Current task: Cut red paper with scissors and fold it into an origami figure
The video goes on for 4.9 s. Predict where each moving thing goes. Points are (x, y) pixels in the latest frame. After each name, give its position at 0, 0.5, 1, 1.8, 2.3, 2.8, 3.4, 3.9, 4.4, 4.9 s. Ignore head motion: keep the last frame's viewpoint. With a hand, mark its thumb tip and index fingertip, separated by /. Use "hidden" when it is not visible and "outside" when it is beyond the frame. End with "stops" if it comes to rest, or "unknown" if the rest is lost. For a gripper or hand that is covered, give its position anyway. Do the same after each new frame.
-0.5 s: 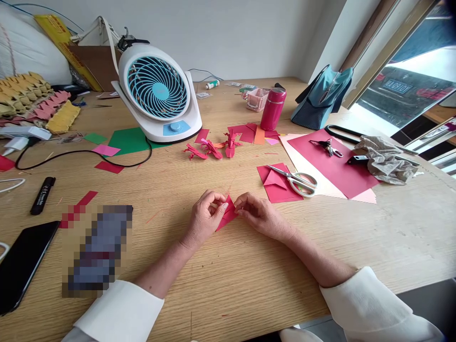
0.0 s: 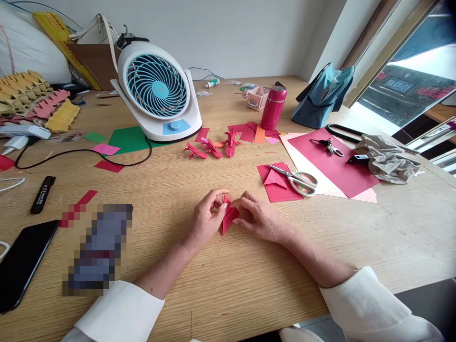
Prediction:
folded red paper triangle: (229, 217) (231, 221) (232, 228) (238, 243) (241, 242) (251, 238) (252, 238) (250, 238) stops
left hand: (226, 204)/(229, 194) (226, 206)/(233, 207) (225, 213)/(233, 217) (228, 225)/(239, 229) (229, 228)/(240, 232) (243, 239)/(242, 234) (243, 239)/(242, 234) (236, 231)/(235, 234) (233, 229)/(231, 232) (226, 226)/(228, 232)
right hand: (236, 221)/(232, 210) (237, 221)/(238, 219) (241, 225)/(239, 227) (244, 239)/(244, 240) (248, 235)/(254, 241) (263, 230)/(263, 234) (252, 242)/(260, 237) (251, 236)/(262, 235) stops

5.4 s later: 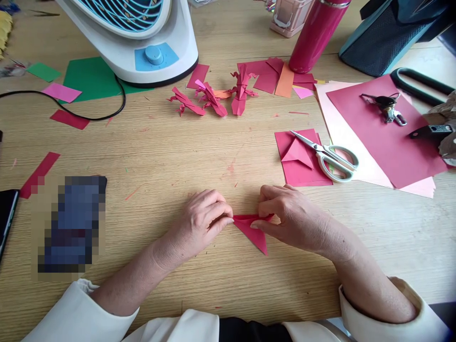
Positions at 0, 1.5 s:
right hand: (256, 223)/(271, 227) (259, 213)/(267, 220)

